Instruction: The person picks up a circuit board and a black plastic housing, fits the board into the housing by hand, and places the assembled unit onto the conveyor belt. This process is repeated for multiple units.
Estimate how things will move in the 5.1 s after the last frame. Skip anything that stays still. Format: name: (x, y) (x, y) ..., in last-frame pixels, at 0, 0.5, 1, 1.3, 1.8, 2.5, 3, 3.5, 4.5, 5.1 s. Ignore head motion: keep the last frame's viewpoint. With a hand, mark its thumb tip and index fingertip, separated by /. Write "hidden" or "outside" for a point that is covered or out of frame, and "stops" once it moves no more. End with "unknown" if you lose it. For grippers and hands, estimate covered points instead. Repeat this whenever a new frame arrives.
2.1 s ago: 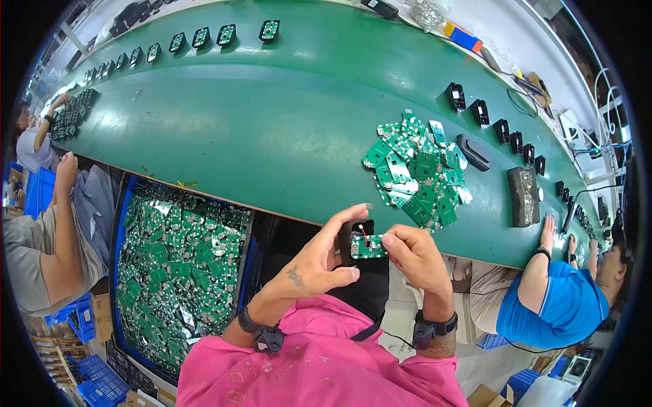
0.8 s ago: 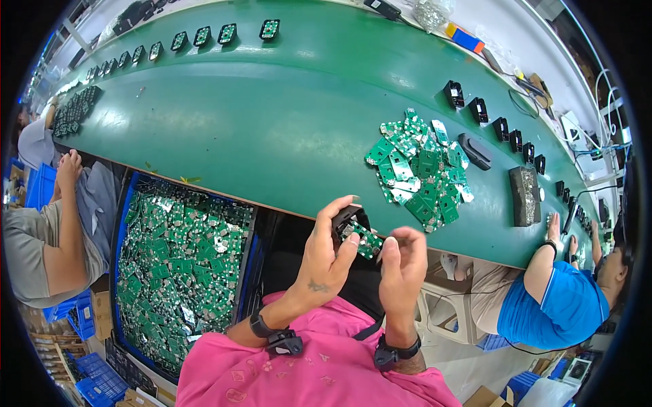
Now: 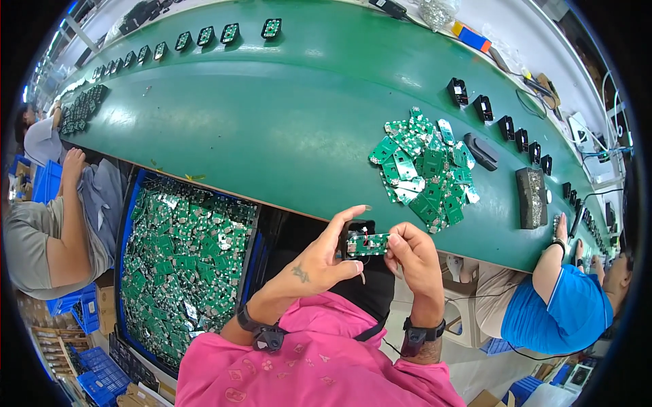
right hand: (391, 234)/(389, 244) (383, 237)/(381, 244) (358, 247)/(362, 241) (362, 251)/(365, 248) (359, 256)/(361, 251) (373, 249)/(376, 248) (373, 249)/(372, 250) (374, 251)/(377, 250) (377, 256)/(380, 254) (369, 256)/(370, 254)

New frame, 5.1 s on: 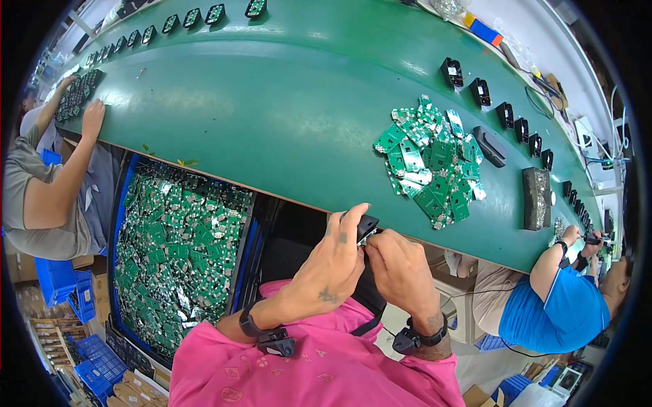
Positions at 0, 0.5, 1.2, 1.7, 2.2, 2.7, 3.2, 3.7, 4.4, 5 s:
black plastic housing: (366, 227) (359, 233) (375, 232) (386, 240) (363, 236) (361, 227) (353, 174) (287, 24) (285, 19) (285, 19)
green circuit board: (369, 236) (363, 245) (370, 258) (380, 248) (364, 242) (361, 226) (352, 172) (287, 23) (285, 18) (285, 18)
black plastic housing: (452, 73) (452, 73) (452, 73) (452, 73) (452, 73) (452, 73) (452, 73) (452, 73) (423, 76) (380, 188)
green circuit board: hidden hidden hidden hidden hidden hidden hidden hidden (439, 157) (433, 209)
left hand: (357, 252)/(361, 203) (355, 259)/(357, 209) (369, 256)/(377, 202) (357, 245)/(381, 202) (346, 246)/(356, 206) (346, 232)/(350, 201) (335, 169)/(343, 140) (283, 23)/(277, 14) (424, 102)/(422, 62) (380, 217)/(382, 152)
right hand: (371, 251)/(372, 250) (375, 245)/(378, 244) (377, 247)/(379, 265) (391, 250)/(394, 257) (377, 238)/(377, 245) (364, 228)/(373, 212) (360, 199)/(380, 170) (387, 264)/(392, 245) (443, 164)/(449, 158) (445, 210)/(447, 202)

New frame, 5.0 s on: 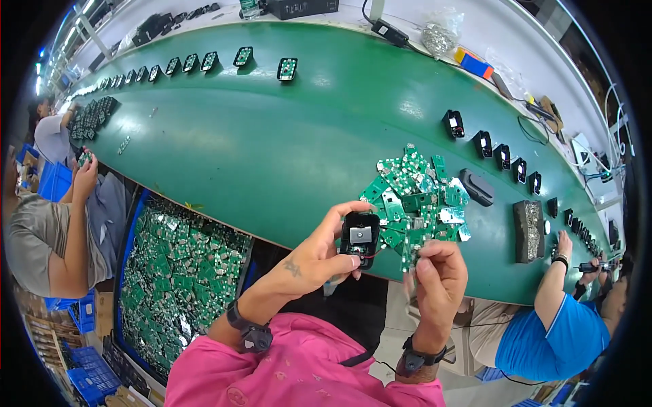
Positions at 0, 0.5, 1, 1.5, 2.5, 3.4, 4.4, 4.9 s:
black plastic housing: (359, 238) (358, 263) (364, 269) (367, 269) (366, 264) (369, 257) (375, 283) (368, 278)
green circuit board: (412, 254) (370, 287) (362, 281) (363, 275) (375, 281) (369, 268) (367, 300) (367, 291)
left hand: (359, 264)/(364, 204) (356, 294)/(372, 231) (357, 285)/(372, 239) (360, 288)/(372, 240) (351, 291)/(387, 248) (362, 278)/(377, 235) (362, 296)/(379, 263) (348, 291)/(370, 259)
right hand: (422, 255)/(425, 247) (392, 285)/(390, 274) (388, 287)/(387, 273) (374, 294)/(375, 283) (372, 298)/(375, 298) (382, 279)/(387, 275) (374, 294)/(372, 300) (374, 288)/(385, 295)

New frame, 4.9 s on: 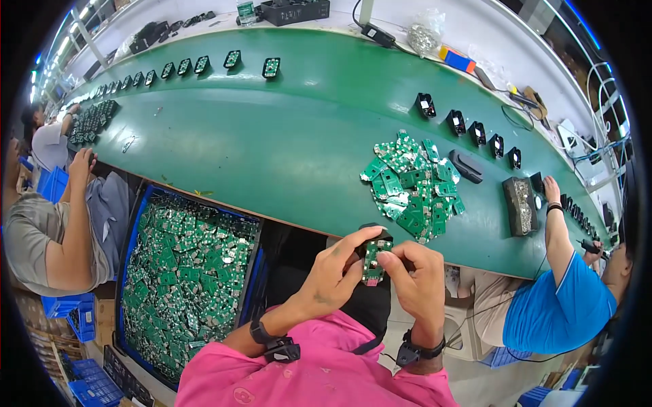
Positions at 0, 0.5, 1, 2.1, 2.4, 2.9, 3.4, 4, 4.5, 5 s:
black plastic housing: (375, 247) (371, 248) (371, 239) (305, 73) stops
green circuit board: (375, 260) (370, 251) (371, 239) (305, 72) stops
black plastic housing: (426, 106) (426, 106) (426, 106) (426, 106) (422, 102) (400, 118) (373, 210) (363, 230) (370, 239) (373, 237)
green circuit board: hidden hidden hidden hidden hidden (449, 133) (415, 222) (364, 261) (378, 249) (370, 244)
left hand: (356, 263)/(375, 228) (360, 253)/(365, 222) (360, 243)/(365, 214) (324, 74)/(311, 60) (415, 119)/(405, 88) (389, 126)/(390, 116) (360, 180)/(385, 201) (356, 201)/(373, 221) (360, 228)/(379, 221) (366, 250)/(378, 223)
right hand: (381, 255)/(392, 262) (377, 244)/(385, 248) (377, 237)/(381, 214) (442, 254)/(442, 248) (445, 164)/(451, 166) (445, 139)/(450, 141) (407, 248)/(428, 224) (382, 265)/(384, 256) (388, 249)/(390, 238) (375, 250)/(372, 236)

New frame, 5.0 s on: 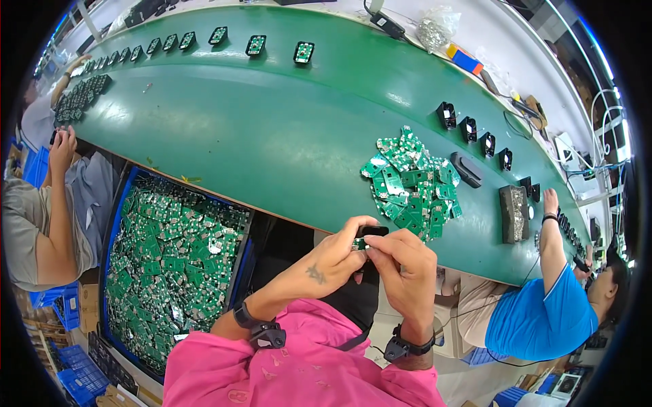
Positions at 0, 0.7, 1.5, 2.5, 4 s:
black plastic housing: (372, 238) (369, 223) (372, 228) (357, 230) (389, 265)
green circuit board: (367, 244) (373, 236) (373, 240) (366, 236) (388, 273)
left hand: (362, 251)/(376, 223) (360, 252)/(362, 200) (361, 255)/(368, 203) (350, 229)/(360, 205) (364, 270)/(381, 240)
right hand: (373, 252)/(371, 237) (381, 250)/(384, 247) (380, 251)/(382, 251) (371, 246)/(375, 244) (395, 272)/(395, 275)

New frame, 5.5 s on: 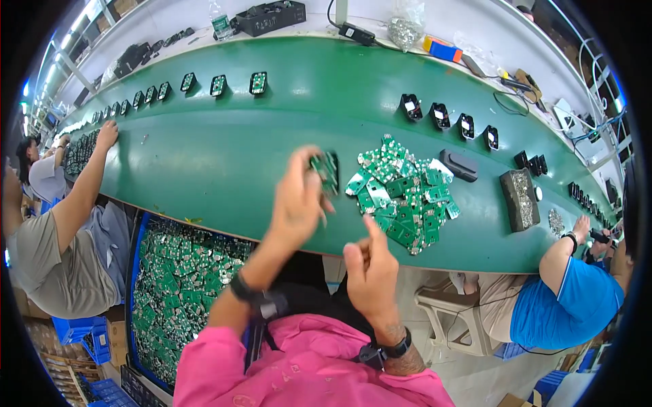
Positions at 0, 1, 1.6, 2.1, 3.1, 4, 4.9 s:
black plastic housing: (325, 173) (274, 80) stops
green circuit board: (323, 172) (274, 80) stops
black plastic housing: (411, 107) (410, 101) (352, 180) (351, 224) (362, 236) (370, 233) (360, 231)
green circuit board: hidden hidden hidden (382, 226) (381, 243) (369, 242) (366, 243)
left hand: (312, 171)/(316, 151) (404, 123)/(393, 90) (357, 212)/(345, 161) (360, 255)/(354, 195) (361, 266)/(362, 205) (370, 265)/(375, 211) (356, 250)/(358, 213)
right hand: (349, 246)/(362, 220) (355, 276)/(358, 263) (402, 160)/(406, 146) (377, 243)/(392, 213) (376, 266)/(391, 233) (369, 257)/(380, 232) (371, 260)/(372, 254)

